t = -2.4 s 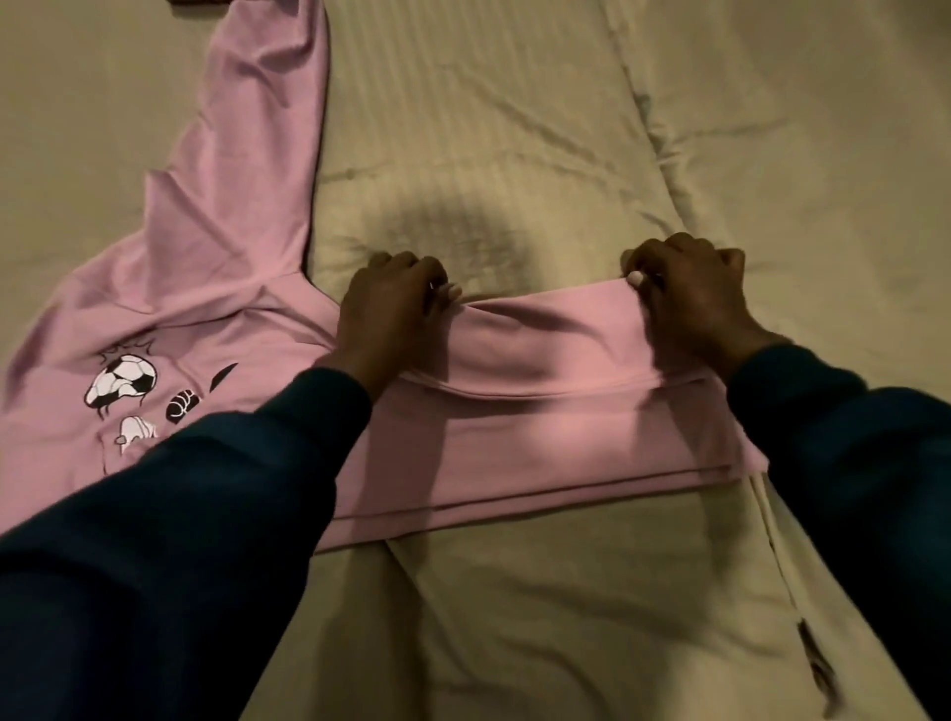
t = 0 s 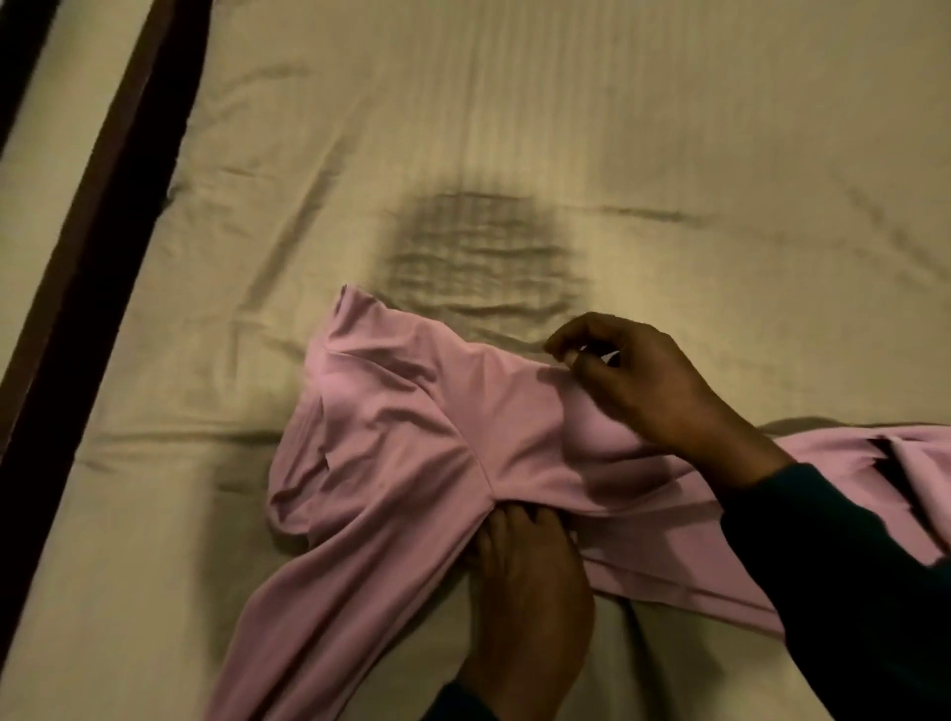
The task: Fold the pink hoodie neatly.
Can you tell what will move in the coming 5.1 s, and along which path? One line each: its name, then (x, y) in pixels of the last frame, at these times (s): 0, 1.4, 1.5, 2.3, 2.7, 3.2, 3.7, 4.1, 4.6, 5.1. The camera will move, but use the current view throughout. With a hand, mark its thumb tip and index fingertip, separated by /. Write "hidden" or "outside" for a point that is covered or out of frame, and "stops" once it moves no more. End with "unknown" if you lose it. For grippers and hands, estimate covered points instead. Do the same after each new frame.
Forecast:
pink long-sleeved shirt: (572, 461) (633, 467) (641, 470) (656, 496) (640, 493) (617, 480) (584, 466) (621, 480) (616, 479) (560, 473)
left hand: (545, 539)/(549, 531) (836, 500)/(780, 437) (856, 501)/(788, 439) (789, 403)/(770, 408) (739, 392)/(697, 391) (657, 378)/(589, 390) (750, 416)/(732, 411) (792, 444)/(776, 385) (761, 459)/(752, 392) (423, 343)/(407, 308)
right hand: (573, 356)/(546, 353) outside outside outside outside/(938, 424) outside outside (925, 454)/(914, 432) (873, 471)/(910, 420) (593, 419)/(605, 369)

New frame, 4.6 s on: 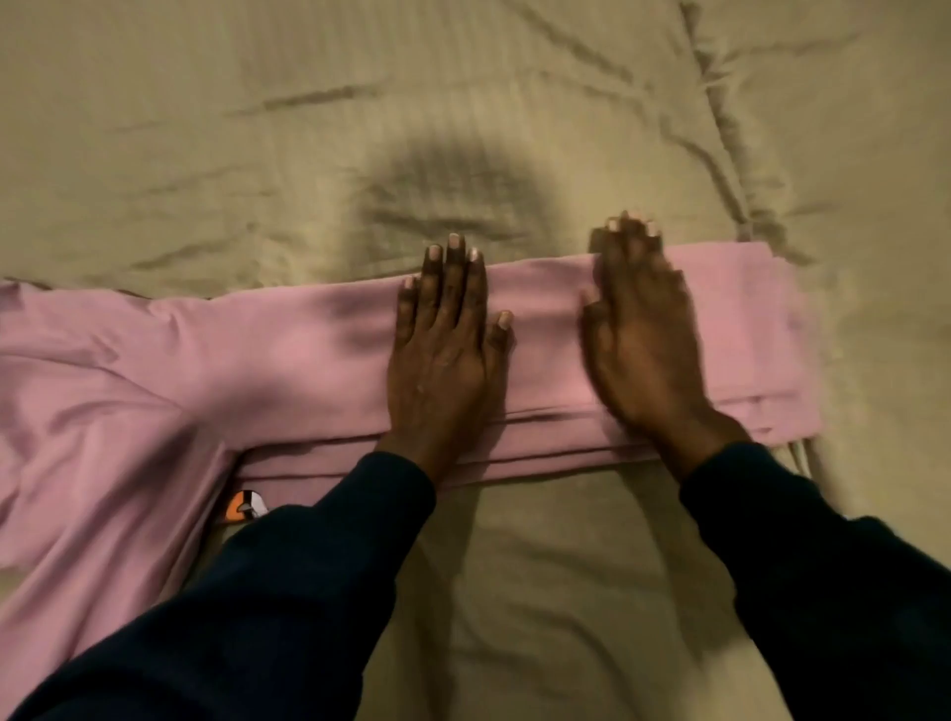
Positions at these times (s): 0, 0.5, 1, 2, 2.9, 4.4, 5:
pink long-sleeved shirt: (357, 387) (312, 401) (289, 412) (288, 394) (177, 498) (334, 400) (373, 387)
left hand: (492, 317)/(465, 252) (94, 314)/(79, 282) outside outside outside (241, 378)/(249, 379) (314, 345)/(309, 357)
right hand: (592, 291)/(615, 229) (306, 333)/(314, 278) (201, 277)/(222, 292) (174, 347)/(167, 288) outside (456, 373)/(459, 342) (559, 305)/(556, 315)

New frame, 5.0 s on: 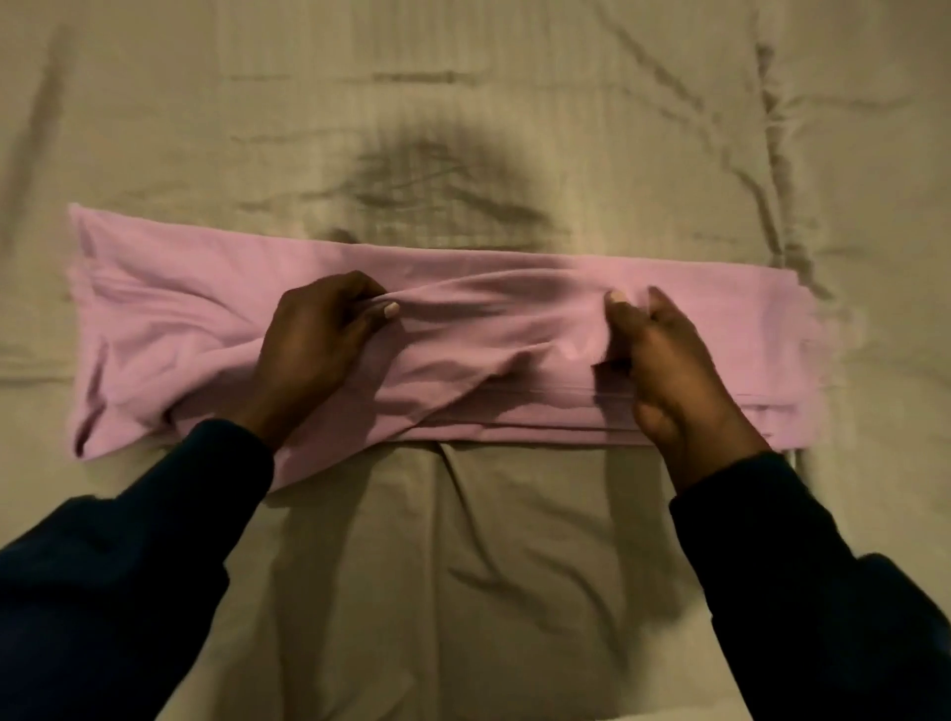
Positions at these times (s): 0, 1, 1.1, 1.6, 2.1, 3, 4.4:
pink long-sleeved shirt: (438, 345) (434, 344) (434, 344) (462, 347) (448, 346) stops
left hand: (397, 299)/(387, 309) (426, 252)/(395, 259) (427, 254)/(396, 255) (445, 281)/(423, 237) (411, 301)/(378, 244) (264, 339)/(238, 286) (620, 372)/(618, 312)
right hand: (609, 299)/(605, 308) (760, 287)/(751, 321) (753, 287)/(748, 320) (803, 297)/(795, 307) (660, 328)/(689, 284) (364, 354)/(373, 292) (730, 374)/(753, 388)

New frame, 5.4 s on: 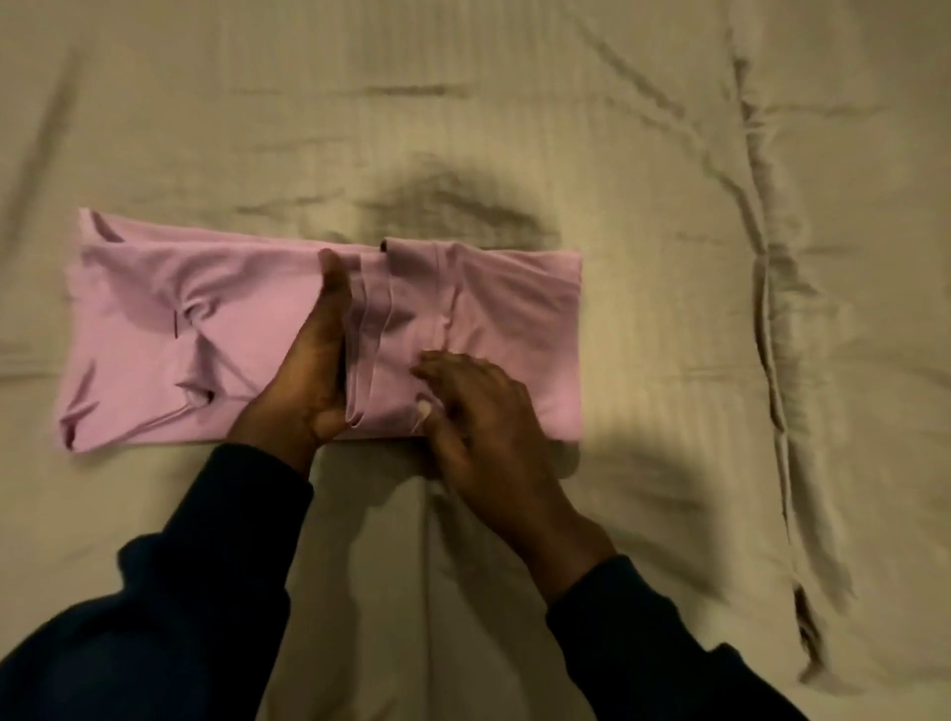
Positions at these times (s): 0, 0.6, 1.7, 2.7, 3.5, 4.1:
pink long-sleeved shirt: (305, 334) (313, 334) (327, 340) (177, 319) (170, 322) (213, 331)
left hand: (362, 268)/(446, 303) (425, 271)/(401, 291) (466, 325)/(451, 270) (216, 262)/(246, 283) (34, 265)/(26, 258) (159, 309)/(124, 253)
right hand: (423, 406)/(418, 365) (527, 319)/(536, 282) (506, 323)/(532, 270) (181, 344)/(189, 298) (207, 299)/(226, 245) (281, 271)/(277, 224)

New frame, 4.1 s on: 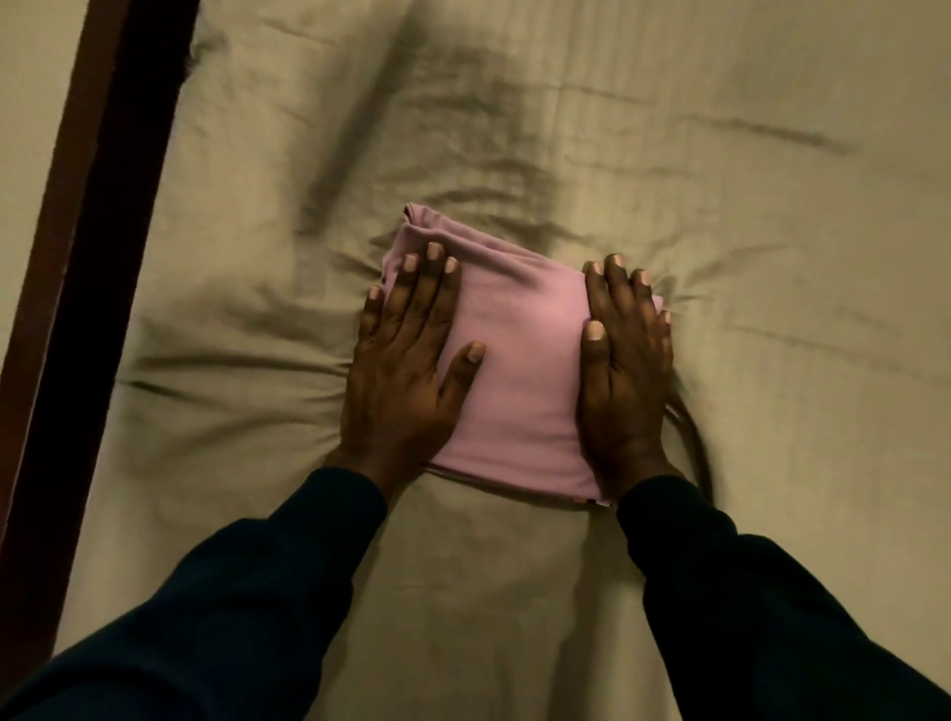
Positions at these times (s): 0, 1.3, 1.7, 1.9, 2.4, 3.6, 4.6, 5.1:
pink long-sleeved shirt: (513, 372) (633, 493) (590, 511) (577, 511) (663, 535) outside outside outside
left hand: (471, 339)/(442, 263) (467, 429)/(579, 470) (529, 465)/(494, 438) (488, 446)/(492, 448) (664, 479)/(641, 448) outside outside unknown
right hand: (601, 322)/(604, 264) outside/(594, 704) (706, 531)/(690, 517) (659, 508)/(646, 488) (775, 544)/(746, 505) outside outside unknown

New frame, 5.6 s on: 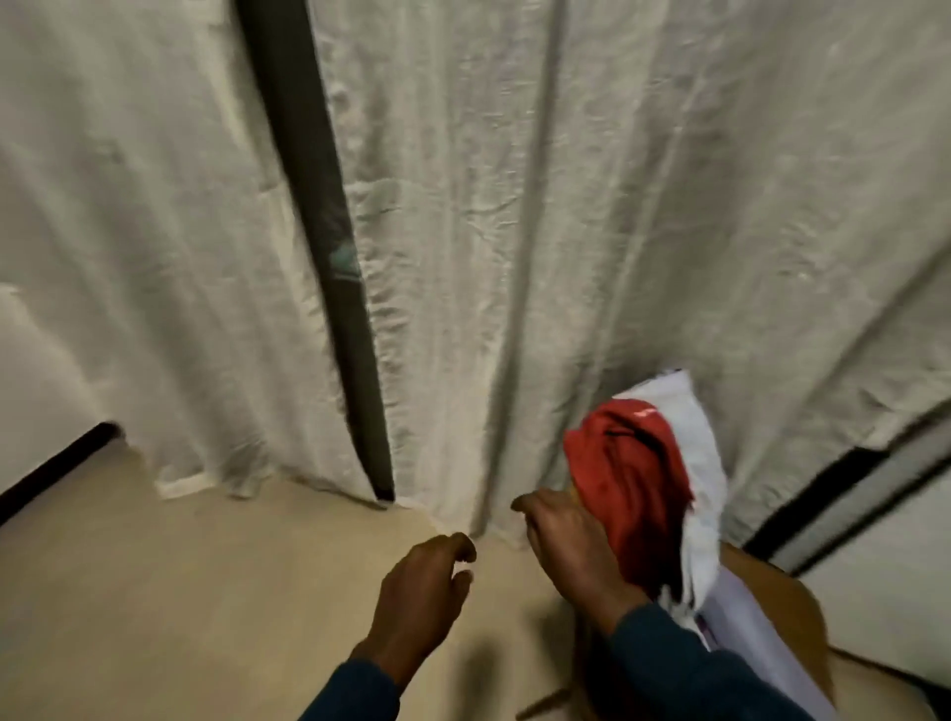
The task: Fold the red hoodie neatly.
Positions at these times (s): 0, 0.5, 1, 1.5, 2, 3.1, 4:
red sweatshirt: (636, 491) (636, 491) (673, 499) (667, 480) (809, 374) (580, 352) (390, 390)
left hand: (471, 559)/(478, 543) (593, 550)/(597, 550) (610, 452)/(565, 436) (600, 454)/(586, 455) (707, 293)/(692, 274) (346, 203)/(409, 167) (146, 274)/(153, 301)
right hand: (541, 537)/(516, 518) (676, 567)/(661, 544) (666, 443)/(664, 422) (639, 418)/(626, 426) (818, 274)/(767, 270) (635, 271)/(637, 281) (461, 251)/(451, 249)

